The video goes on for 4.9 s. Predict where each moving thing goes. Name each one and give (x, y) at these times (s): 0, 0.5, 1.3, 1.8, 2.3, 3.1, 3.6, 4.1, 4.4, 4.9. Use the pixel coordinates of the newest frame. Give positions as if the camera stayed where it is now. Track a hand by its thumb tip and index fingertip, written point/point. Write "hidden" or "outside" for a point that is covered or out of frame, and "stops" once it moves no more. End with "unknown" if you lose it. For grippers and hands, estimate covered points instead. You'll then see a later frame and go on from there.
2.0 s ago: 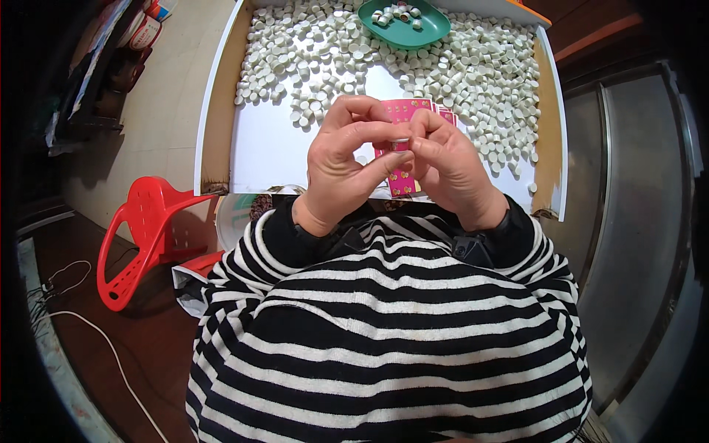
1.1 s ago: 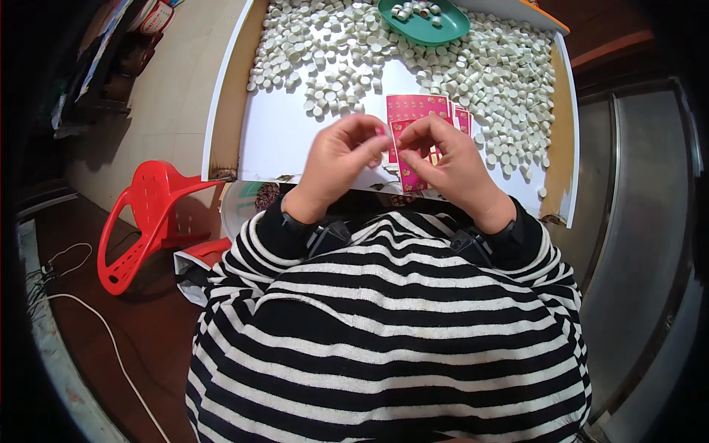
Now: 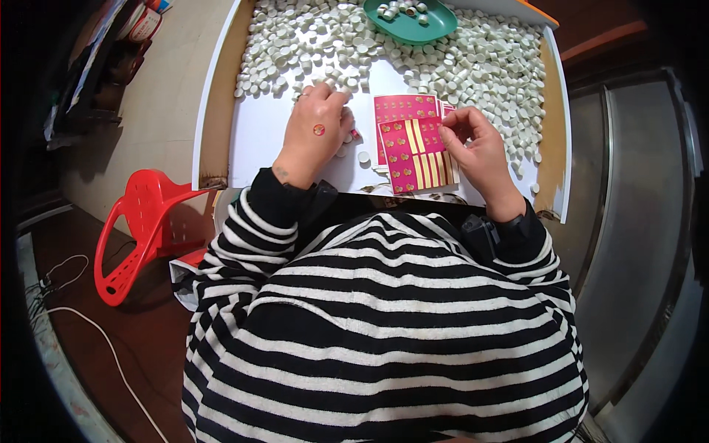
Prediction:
small white round tablet: hidden hidden hidden (408, 130) (406, 136) (401, 129) (410, 141) (409, 133) (398, 144) (360, 136)
left hand: (346, 114)/(343, 107) (355, 119)/(351, 112) (403, 132)/(402, 122) (410, 138)/(407, 125) (407, 144)/(405, 128) (403, 143)/(400, 121) (404, 148)/(411, 128) (400, 130)/(396, 110) (393, 139)/(393, 132) (342, 115)/(341, 111)
right hand: (439, 132)/(442, 124) (426, 133)/(425, 115) (428, 136)/(427, 125) (445, 135)/(472, 136) (421, 138)/(459, 143) (426, 137)/(434, 137) (427, 141)/(440, 138) (412, 146)/(429, 139) (411, 148)/(423, 137) (426, 126)/(431, 120)

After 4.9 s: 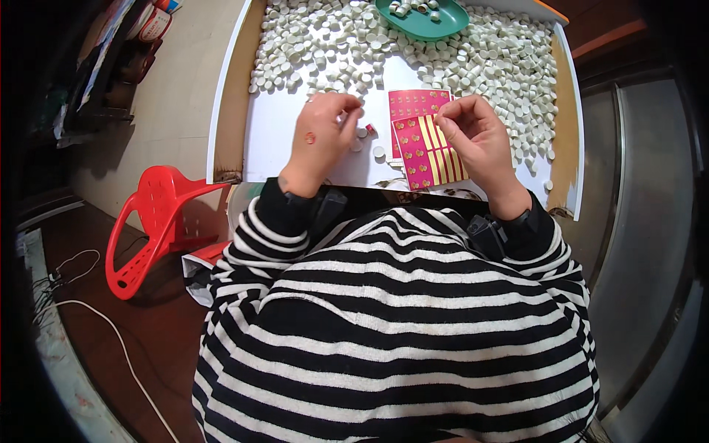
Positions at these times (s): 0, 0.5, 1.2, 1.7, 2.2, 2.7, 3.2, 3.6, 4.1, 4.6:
small white round tablet: (374, 131) (343, 126) (343, 126) (343, 126) (343, 126) hidden hidden hidden hidden hidden
left hand: (355, 110)/(354, 106) (327, 110)/(335, 101) (316, 96)/(314, 95) (224, 64)/(231, 60) (289, 105)/(282, 93) (348, 111)/(340, 106) (424, 127)/(424, 121) (426, 131)/(426, 122) (425, 132)/(421, 123) (432, 136)/(430, 121)
right hand: (439, 120)/(444, 114) (448, 122)/(452, 115) (453, 120)/(457, 116) (447, 114)/(451, 109) (454, 114)/(458, 110) (460, 119)/(462, 114) (442, 123)/(444, 112) (445, 122)/(445, 111) (458, 139)/(469, 128) (457, 123)/(487, 125)

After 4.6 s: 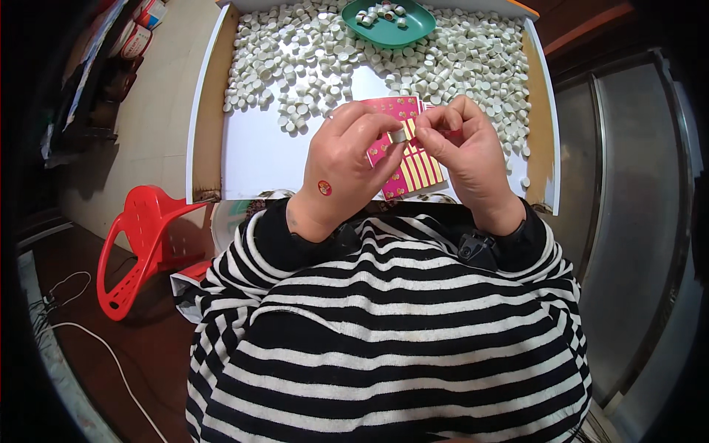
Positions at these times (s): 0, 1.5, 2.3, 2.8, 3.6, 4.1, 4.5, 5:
small white round tablet: (398, 136) (389, 138) (386, 139) (315, 142) hidden hidden hidden hidden
left hand: (397, 143)/(392, 129) (387, 145)/(388, 123) (380, 137)/(378, 127) (291, 128)/(293, 125) (326, 111)/(319, 106) (389, 137)/(383, 125) (393, 140)/(393, 131) (391, 129)/(390, 115)
right hand: (419, 129)/(451, 128) (406, 137)/(418, 135) (392, 146)/(400, 141) (415, 131)/(420, 123) (433, 122)/(436, 113) (420, 128)/(418, 115) (422, 142)/(425, 132) (443, 118)/(462, 114)

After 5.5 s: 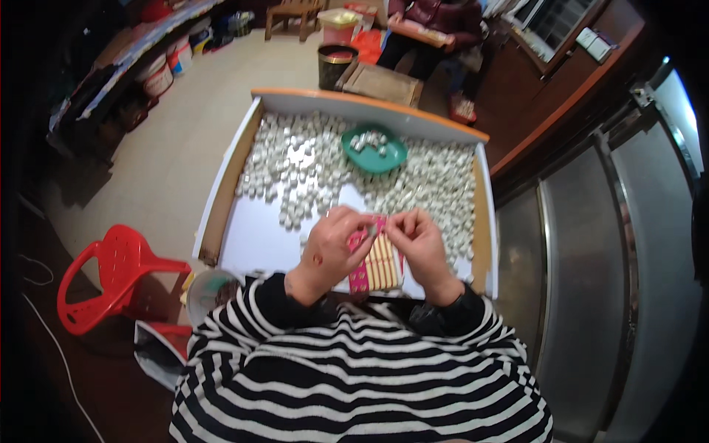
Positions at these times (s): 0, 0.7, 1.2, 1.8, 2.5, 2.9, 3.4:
small white round tablet: (371, 230) (372, 235) (376, 238) (368, 234) (365, 232) (335, 235) (306, 238)
left hand: (370, 234)/(371, 222) (371, 237)/(372, 228) (369, 244)/(373, 229) (363, 240)/(369, 224) (363, 231)/(364, 221) (306, 225)/(304, 223) (294, 241)/(293, 231)
right hand: (385, 228)/(406, 231) (379, 234)/(402, 232) (384, 231)/(386, 231) (381, 235)/(383, 232) (367, 239)/(376, 222) (379, 242)/(381, 231) (377, 246)/(376, 226)

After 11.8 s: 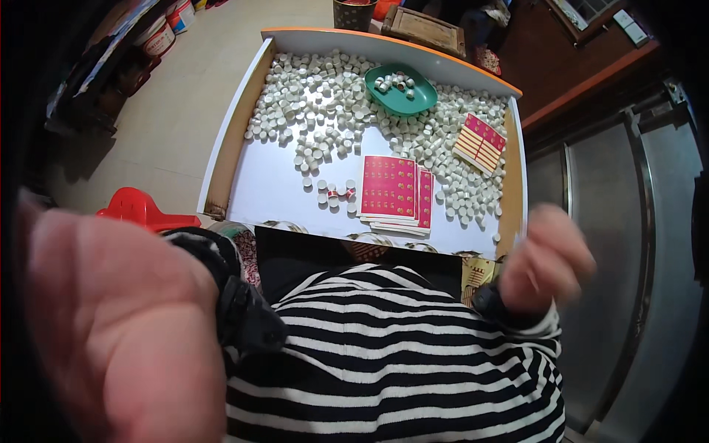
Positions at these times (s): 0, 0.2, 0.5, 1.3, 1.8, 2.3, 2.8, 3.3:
full pink sticker sheet: (389, 186) (389, 186) (391, 191) (390, 191) (393, 190) (399, 194) (407, 207) (405, 215)
right hand: (509, 269)/(525, 258) (413, 190)/(421, 161) (402, 190)/(409, 159) (402, 191)/(410, 157) (405, 188)/(410, 160) (413, 179)/(417, 167) (435, 177)/(431, 176) (429, 188)/(430, 175)

